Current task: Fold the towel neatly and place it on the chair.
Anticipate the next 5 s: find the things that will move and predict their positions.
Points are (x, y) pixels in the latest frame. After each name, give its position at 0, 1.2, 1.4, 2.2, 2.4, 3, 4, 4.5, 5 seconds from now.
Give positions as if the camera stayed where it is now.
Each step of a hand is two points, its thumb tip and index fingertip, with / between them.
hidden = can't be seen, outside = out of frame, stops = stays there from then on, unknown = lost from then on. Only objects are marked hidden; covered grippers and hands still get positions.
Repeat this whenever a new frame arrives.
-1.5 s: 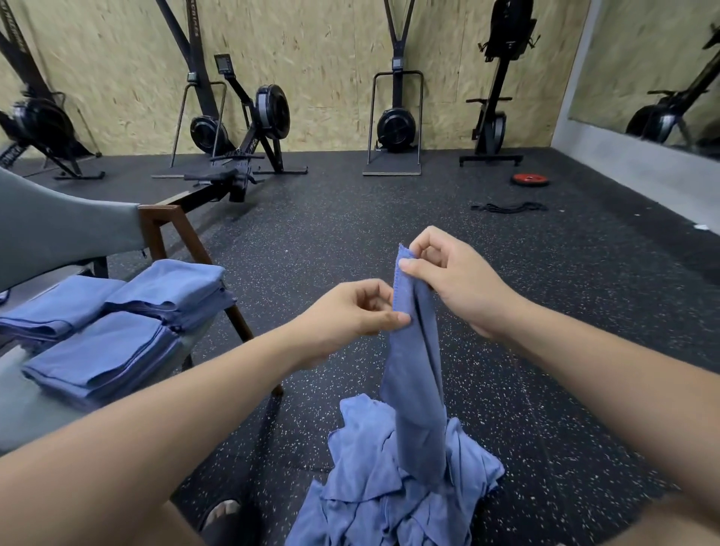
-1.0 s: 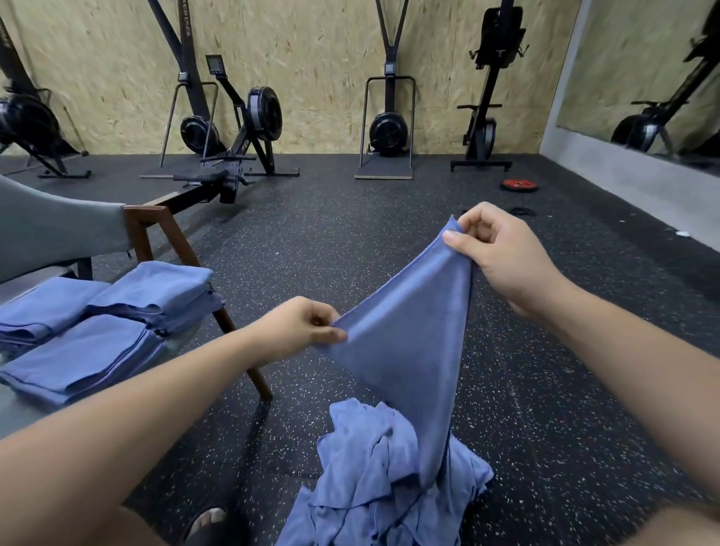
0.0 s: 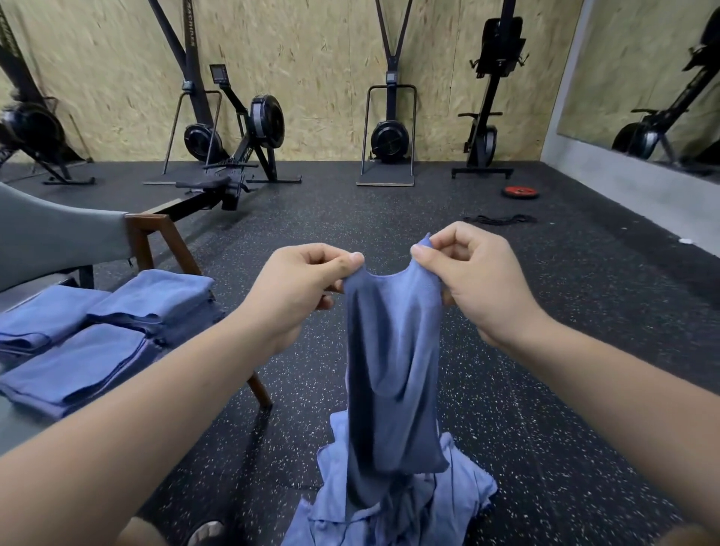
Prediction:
blue towel: (393, 371) (378, 368) (365, 357) (382, 375) (387, 381) (405, 373) (404, 318) (418, 323) (403, 318)
left hand: (357, 258)/(356, 271) (362, 267)/(364, 267) (341, 267)/(343, 266) (370, 289)/(368, 270) (377, 291)/(369, 268) (376, 326)/(383, 329) (325, 332)/(312, 317) (336, 349)/(338, 336) (313, 332)/(300, 337)
right hand: (419, 249)/(429, 260) (387, 305)/(391, 290) (398, 321)/(424, 319) (381, 300)/(383, 288) (384, 285)/(393, 289) (397, 296)/(429, 301) (493, 218)/(493, 237) (487, 211)/(485, 228) (488, 222)/(490, 239)

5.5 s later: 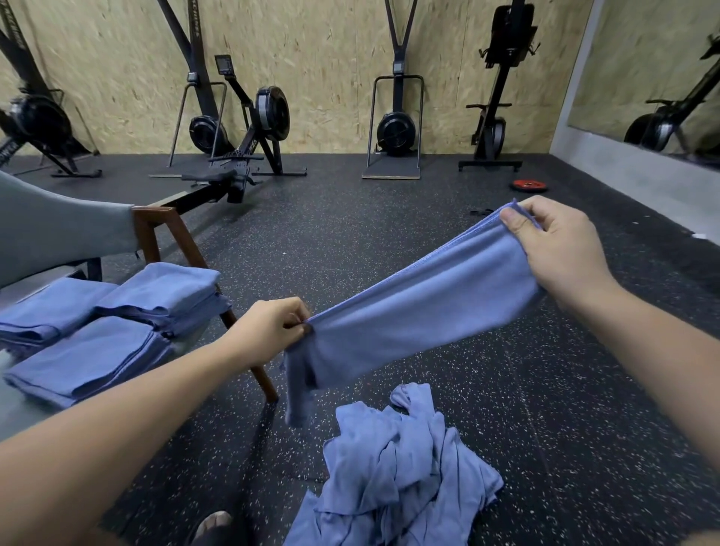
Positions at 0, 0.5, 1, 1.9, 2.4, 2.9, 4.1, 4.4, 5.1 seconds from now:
blue towel: (416, 306) (390, 380) (400, 379) (413, 349) (408, 351) (393, 376) (358, 386) (382, 367) (391, 373)
left hand: (303, 328)/(302, 325) (358, 328)/(359, 332) (360, 355)/(363, 339) (328, 336)/(314, 336) (317, 302)/(307, 312) (315, 296)/(311, 288) (363, 332)/(371, 304) (350, 327)/(349, 311) (359, 317)/(352, 322)
right hand: (508, 209)/(510, 228) (390, 317)/(393, 287) (392, 331)/(406, 336) (438, 315)/(452, 319) (439, 326)/(455, 329) (434, 341)/(441, 339) (381, 334)/(366, 328) (391, 312)/(390, 317) (395, 306)/(407, 312)

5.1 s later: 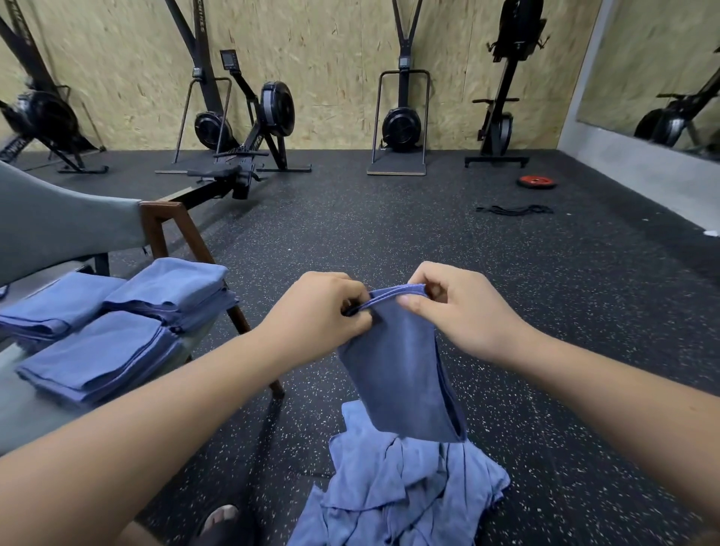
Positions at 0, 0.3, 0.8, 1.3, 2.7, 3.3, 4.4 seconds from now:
blue towel: (402, 369) (397, 354) (352, 386) (410, 374) (393, 319) (381, 340) (376, 319)
left hand: (369, 313)/(362, 317) (357, 302)/(354, 303) (384, 323)/(380, 291) (399, 378)/(402, 351) (321, 264)/(313, 282) (400, 290)/(373, 298) (346, 305)/(335, 301)
right hand: (405, 301)/(417, 308) (420, 294)/(429, 299) (376, 345)/(379, 322) (395, 312)/(397, 312) (456, 262)/(464, 279) (407, 281)/(402, 309) (415, 306)/(412, 281)

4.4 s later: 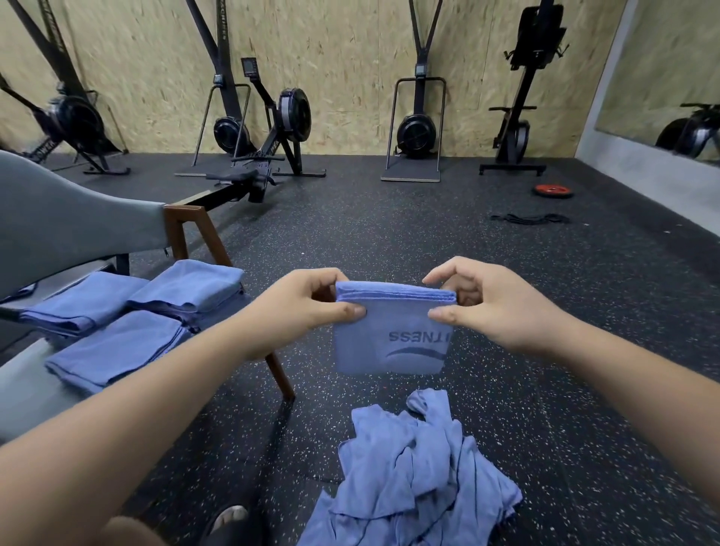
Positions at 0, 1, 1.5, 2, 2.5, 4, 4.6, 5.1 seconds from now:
blue towel: (394, 329) (87, 269) (138, 328) (140, 348) (120, 339) stops
blue towel: hidden hidden hidden hidden hidden (394, 426) (398, 384) (431, 356)
left hand: (363, 313)/(352, 309) (26, 276)/(14, 266) (109, 332)/(99, 342) (131, 345)/(111, 327) (225, 313)/(222, 310) (385, 425)/(386, 428) (421, 288)/(407, 297) (361, 280)/(357, 282)
right hand: (432, 316)/(429, 291) (125, 242)/(113, 237) (171, 323)/(166, 320) (129, 329)/(135, 319) (254, 310)/(251, 303) (395, 417)/(402, 423) (417, 314)/(415, 297) (486, 239)/(476, 242)

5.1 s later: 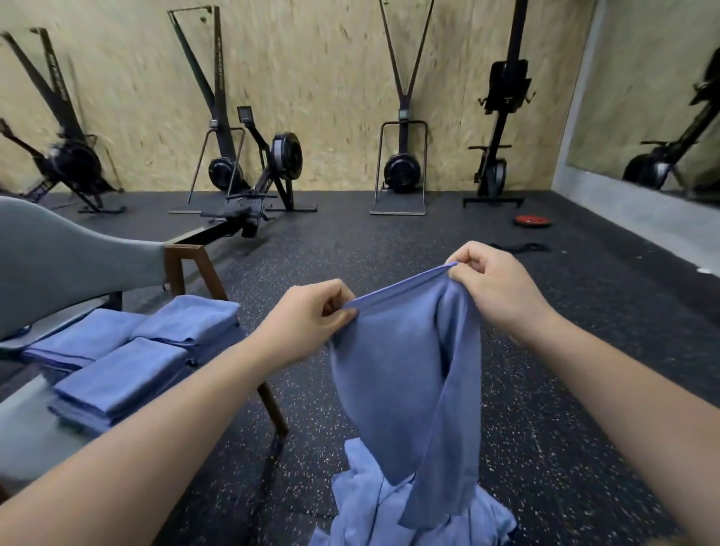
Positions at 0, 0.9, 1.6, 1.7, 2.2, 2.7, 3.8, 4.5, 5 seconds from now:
blue towel: (414, 377) (364, 417) (415, 405) (417, 405) (411, 394) (428, 362) (411, 399) (401, 416) (402, 417)
left hand: (350, 311)/(346, 313) (393, 327)/(384, 326) (410, 348)/(402, 338) (417, 344)/(405, 338) (388, 342)/(389, 346) (336, 329)/(337, 336) (398, 307)/(390, 299) (404, 301)/(394, 301) (391, 316)/(390, 313)
right hand: (457, 272)/(448, 275) (384, 347)/(387, 335) (404, 311)/(408, 321) (404, 312)/(411, 324) (421, 297)/(423, 305) (483, 255)/(481, 265) (413, 301)/(419, 308) (423, 317)/(396, 307) (407, 348)/(407, 335)

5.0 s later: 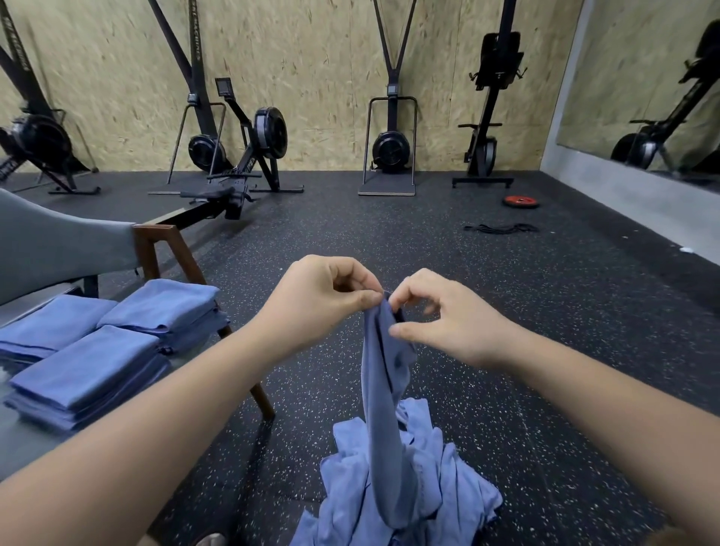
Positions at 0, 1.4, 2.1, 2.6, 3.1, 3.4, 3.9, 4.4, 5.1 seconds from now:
blue towel: (387, 405) (399, 378) (403, 398) (427, 360) (434, 349) (431, 334) (378, 373) (423, 368) (406, 362)
left hand: (376, 298)/(375, 295) (344, 280)/(343, 272) (400, 302)/(383, 285) (416, 325)/(398, 311) (418, 365)/(410, 364) (390, 347)/(384, 343) (393, 307)/(392, 305) (403, 352)/(394, 353) (377, 347)/(385, 335)
right hand: (393, 332)/(393, 318) (440, 286)/(439, 262) (398, 309)/(403, 314) (435, 267)/(439, 276) (446, 243)/(449, 257) (487, 210)/(486, 224) (389, 331)/(403, 314) (429, 286)/(429, 294) (473, 272)/(477, 272)

